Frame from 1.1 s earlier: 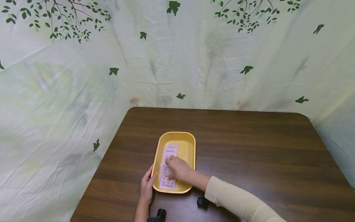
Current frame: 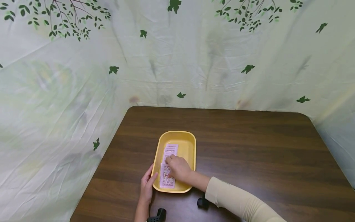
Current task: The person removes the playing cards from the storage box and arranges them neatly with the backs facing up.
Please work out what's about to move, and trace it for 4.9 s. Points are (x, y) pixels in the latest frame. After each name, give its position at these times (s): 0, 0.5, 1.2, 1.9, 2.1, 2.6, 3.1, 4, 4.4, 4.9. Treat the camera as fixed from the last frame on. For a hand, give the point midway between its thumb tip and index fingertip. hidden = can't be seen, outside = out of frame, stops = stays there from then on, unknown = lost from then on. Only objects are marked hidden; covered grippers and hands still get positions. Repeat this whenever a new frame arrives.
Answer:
pink-backed playing card: (169, 176) (169, 176) (168, 175) (168, 173) (171, 160) (204, 136) (206, 145) (205, 147) stops
right hand: (162, 170) (163, 169) (161, 168) (161, 164) (167, 150) (200, 128) (201, 137) (200, 140) stops

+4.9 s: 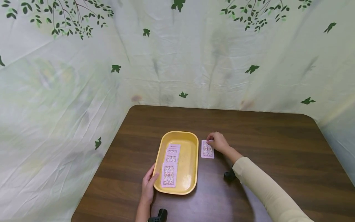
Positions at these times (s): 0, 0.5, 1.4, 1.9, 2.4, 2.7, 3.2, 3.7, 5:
right hand: (202, 141) (202, 142) (201, 138) (190, 135) (172, 151) (166, 161) (161, 174) (162, 179) (160, 177)

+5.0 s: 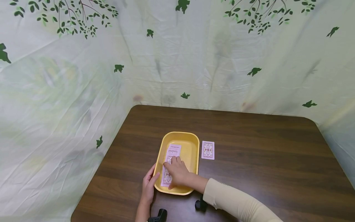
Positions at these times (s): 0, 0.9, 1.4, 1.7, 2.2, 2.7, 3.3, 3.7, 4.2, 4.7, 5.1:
pink-backed playing card: (169, 175) (168, 176) (168, 176) (168, 175) (169, 172) (188, 145) (217, 144) (223, 153) stops
right hand: (161, 177) (161, 177) (160, 179) (160, 179) (161, 174) (178, 149) (206, 145) (214, 155) stops

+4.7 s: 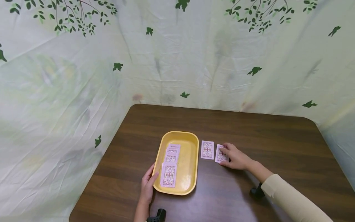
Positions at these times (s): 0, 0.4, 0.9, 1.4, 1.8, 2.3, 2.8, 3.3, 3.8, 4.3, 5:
right hand: (214, 156) (215, 154) (216, 154) (215, 153) (214, 149) (194, 140) (170, 156) (162, 172) (162, 181) stops

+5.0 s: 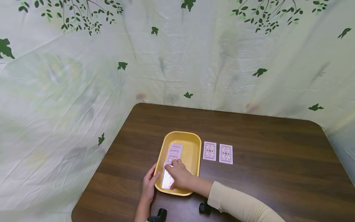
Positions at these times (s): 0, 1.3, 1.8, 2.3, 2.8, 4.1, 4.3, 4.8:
pink-backed playing card: (169, 176) (169, 175) (169, 175) (169, 175) (169, 173) (216, 141) (227, 144) (242, 153)
right hand: (163, 178) (160, 178) (160, 178) (160, 178) (162, 177) (207, 146) (219, 148) (234, 158)

